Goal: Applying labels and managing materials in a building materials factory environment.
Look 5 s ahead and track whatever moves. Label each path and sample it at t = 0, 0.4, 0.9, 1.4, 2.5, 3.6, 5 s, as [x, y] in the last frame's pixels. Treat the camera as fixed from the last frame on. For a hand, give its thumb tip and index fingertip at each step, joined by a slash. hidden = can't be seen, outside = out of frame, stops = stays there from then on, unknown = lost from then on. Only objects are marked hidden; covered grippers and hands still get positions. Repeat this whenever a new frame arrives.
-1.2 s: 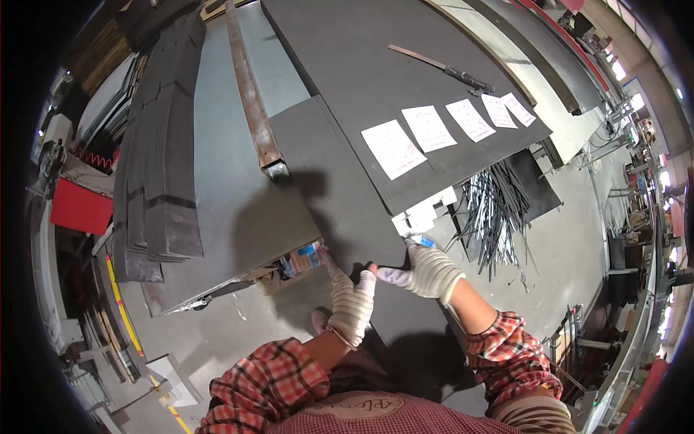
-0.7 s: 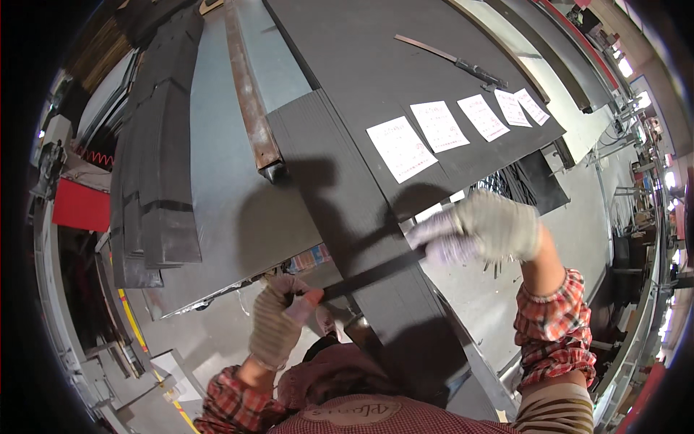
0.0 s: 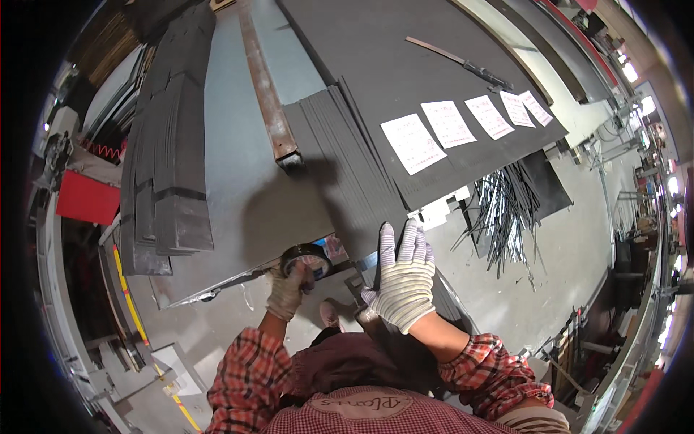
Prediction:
stack of dark gray foam strips: [371, 222] [375, 206] [375, 206] [403, 269] [404, 282] stops
roll of black tape: [306, 261] [395, 242] [426, 230] hidden [449, 243] hidden [437, 235]
left hand: [313, 264]/[321, 265] [402, 255]/[391, 230] [390, 253]/[359, 217] [381, 259]/[340, 244] [321, 200]/[293, 172] [367, 274]/[361, 258] [327, 192]/[282, 153]
right hand: [370, 290]/[393, 225] [410, 265]/[422, 204] [416, 229]/[417, 231] [417, 234]/[420, 239] [486, 268]/[446, 223] [414, 224]/[396, 223] [434, 236]/[434, 229]

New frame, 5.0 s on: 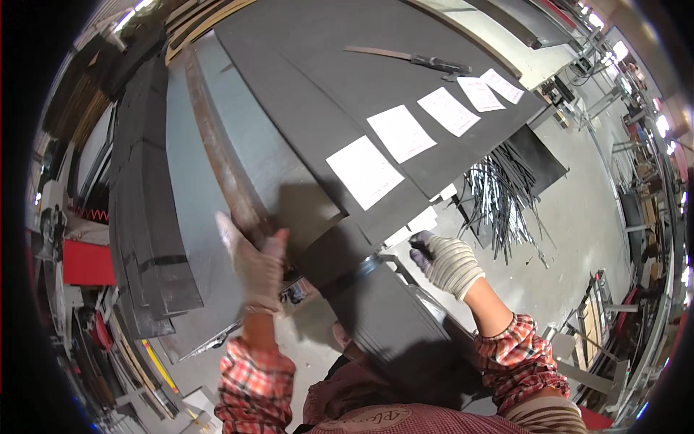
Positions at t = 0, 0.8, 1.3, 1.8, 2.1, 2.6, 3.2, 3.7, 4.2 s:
stack of dark gray foam strips: [385, 315] [393, 309] [316, 241] [163, 177] stops
roll of black tape: [422, 251] [485, 328] [535, 389] [469, 275] [458, 270] [437, 260] [406, 246] [425, 269] hidden
stack of dark gray foam strips: [293, 103] [293, 103] [293, 103] [293, 103] [293, 103] [293, 103] [302, 97] [327, 114] [314, 120]
white paper label with red print: [364, 173] [364, 173] [364, 173] [364, 173] [364, 173] [364, 173] [349, 161] [392, 191] [378, 189]
left hand: [293, 234]/[240, 206] [369, 202]/[343, 163] [298, 249]/[326, 206] [194, 249]/[199, 228] [371, 246]/[355, 196] [394, 230]/[381, 174] [375, 178]/[361, 137] [396, 200]/[382, 159] [377, 237]/[359, 228]
right hand: [418, 253]/[418, 245] [462, 360]/[467, 328] [487, 416]/[516, 378] [459, 270]/[459, 258] [469, 241]/[462, 243] [476, 253]/[471, 259] [412, 202]/[398, 216] [439, 224]/[423, 236] [430, 209]/[429, 211]

